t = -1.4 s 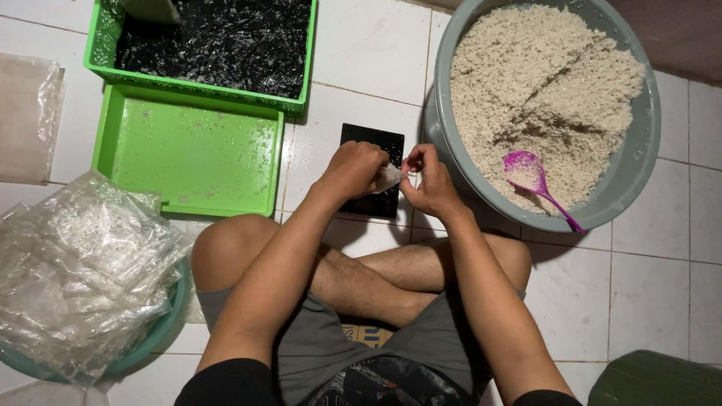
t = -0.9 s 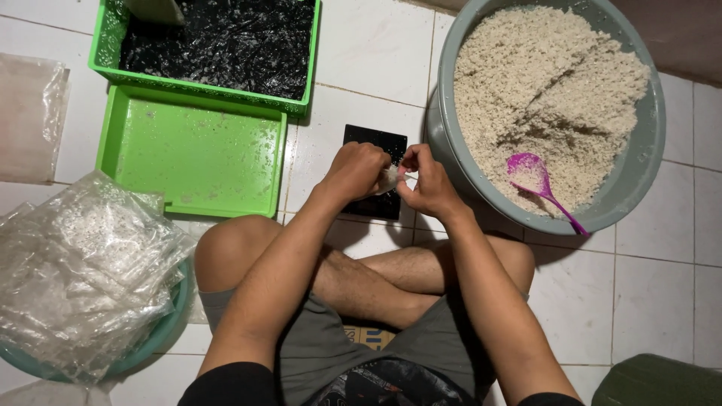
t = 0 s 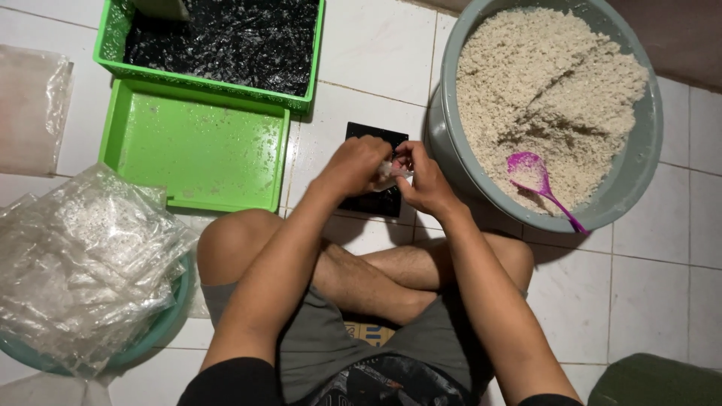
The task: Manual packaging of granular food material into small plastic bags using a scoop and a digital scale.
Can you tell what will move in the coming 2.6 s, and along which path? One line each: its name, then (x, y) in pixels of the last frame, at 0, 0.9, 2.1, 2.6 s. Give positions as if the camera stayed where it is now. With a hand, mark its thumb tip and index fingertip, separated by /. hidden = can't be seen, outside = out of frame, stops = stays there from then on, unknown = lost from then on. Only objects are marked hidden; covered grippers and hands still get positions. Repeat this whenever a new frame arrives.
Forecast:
left hand: (372, 178)/(386, 159) (366, 178)/(379, 141) (361, 170)/(371, 147) (371, 172)/(372, 149)
right hand: (398, 178)/(401, 151) (393, 173)/(396, 157) (397, 175)/(394, 166) (391, 171)/(387, 169)

